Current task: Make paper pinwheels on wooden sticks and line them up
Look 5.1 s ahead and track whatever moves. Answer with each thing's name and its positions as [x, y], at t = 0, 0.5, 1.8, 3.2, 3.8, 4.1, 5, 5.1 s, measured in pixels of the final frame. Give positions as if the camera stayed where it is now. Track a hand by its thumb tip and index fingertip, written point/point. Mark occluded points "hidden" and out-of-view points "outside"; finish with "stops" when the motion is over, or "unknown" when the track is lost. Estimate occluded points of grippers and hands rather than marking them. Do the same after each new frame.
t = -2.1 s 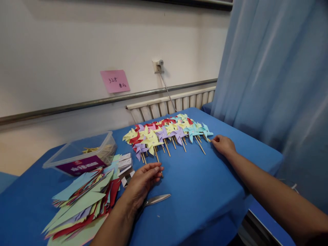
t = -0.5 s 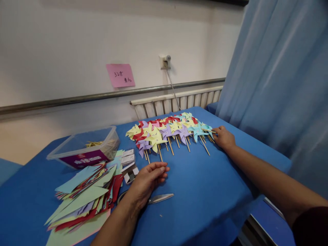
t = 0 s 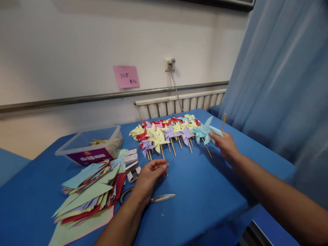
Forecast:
light blue paper pinwheel: [207, 130] [152, 157] [158, 160] [150, 158] [146, 158] [146, 158] [151, 158] [151, 158]
wooden stick: [223, 128] [168, 150] [173, 151] [174, 150] [170, 181] [158, 184] [159, 181] [159, 181]
left hand: [169, 165]/[167, 161] [153, 160]/[152, 161] [160, 163]/[158, 163] [150, 160]/[147, 159] [148, 161]/[146, 160] [146, 161]/[143, 163] [152, 161]/[150, 161] [152, 161]/[150, 161]
right hand: [210, 133]/[211, 136] [152, 163]/[160, 163] [158, 160]/[163, 162] [170, 145]/[165, 154] [160, 169]/[154, 167] [149, 177]/[152, 173] [152, 169]/[154, 172] [152, 169]/[154, 172]

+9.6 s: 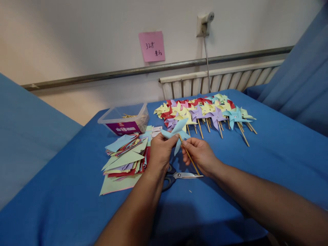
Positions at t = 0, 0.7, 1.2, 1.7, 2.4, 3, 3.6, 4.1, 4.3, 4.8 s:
light blue paper pinwheel: [177, 134] [177, 132] [177, 132] [177, 132] [177, 135] [181, 136] [179, 135] [174, 127] [176, 125] [177, 129]
wooden stick: [189, 156] [186, 157] [185, 157] [186, 157] [189, 158] [194, 163] [191, 161] [186, 149] [187, 149] [186, 152]

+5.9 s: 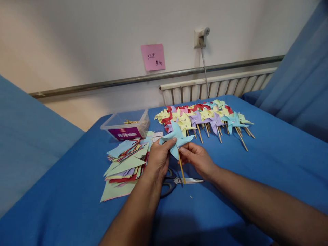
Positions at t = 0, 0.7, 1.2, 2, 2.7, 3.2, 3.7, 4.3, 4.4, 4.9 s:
light blue paper pinwheel: [177, 139] [179, 139] [179, 142] [181, 142] [180, 141] [183, 142] [187, 139] [187, 139] [187, 139] [189, 136]
wooden stick: [181, 163] [178, 165] [178, 165] [183, 166] [188, 167] [182, 165] [187, 167] [185, 167] [185, 167] [180, 162]
left hand: [178, 138]/[174, 137] [180, 139]/[179, 139] [184, 141]/[181, 138] [182, 141]/[179, 138] [184, 142]/[180, 138] [186, 142]/[183, 139] [187, 143]/[187, 140] [186, 140]/[188, 140] [187, 141]/[187, 140] [191, 145]/[187, 140]
right hand: [180, 150]/[180, 153] [188, 139]/[187, 145] [187, 142]/[185, 140] [184, 147]/[191, 130] [178, 152]/[186, 130] [184, 142]/[186, 141] [190, 139]/[190, 138] [190, 139]/[188, 137] [190, 139]/[187, 137] [191, 137]/[193, 139]

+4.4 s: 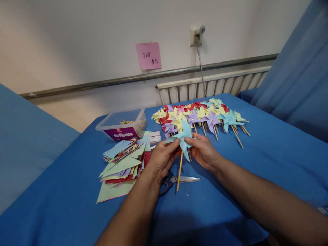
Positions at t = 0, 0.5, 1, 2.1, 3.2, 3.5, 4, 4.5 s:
wooden stick: [180, 167] [176, 162] [178, 162] hidden hidden hidden hidden hidden
left hand: [182, 140]/[183, 139] [187, 145]/[183, 139] [188, 146]/[185, 140] [182, 145]/[183, 139] [181, 146]/[183, 138] [185, 146]/[183, 138] [182, 143]/[184, 140] [183, 142]/[185, 142]

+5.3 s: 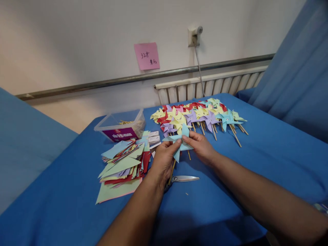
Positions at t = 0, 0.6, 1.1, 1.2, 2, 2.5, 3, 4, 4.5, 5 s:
light blue paper pinwheel: [180, 141] [175, 138] [175, 138] [175, 138] [175, 138] [170, 136] [169, 136] [171, 138] stops
wooden stick: [173, 167] [177, 164] [179, 162] [181, 162] [181, 162] [182, 159] [182, 158] stops
left hand: [184, 140]/[182, 141] [176, 136]/[176, 138] [177, 138]/[176, 137] [177, 138]/[176, 137] [179, 139]/[175, 136] [172, 137]/[168, 135] [171, 137]/[167, 135] [173, 139]/[169, 138] [173, 139]/[169, 139] [175, 139]/[171, 136]
right hand: [183, 137]/[180, 138] [177, 145]/[180, 142] [183, 137]/[185, 142] [183, 137]/[186, 142] [178, 141]/[182, 140] [174, 155]/[179, 153] [175, 159]/[181, 154] [177, 156]/[178, 154] [177, 155]/[177, 154] [175, 155]/[180, 152]

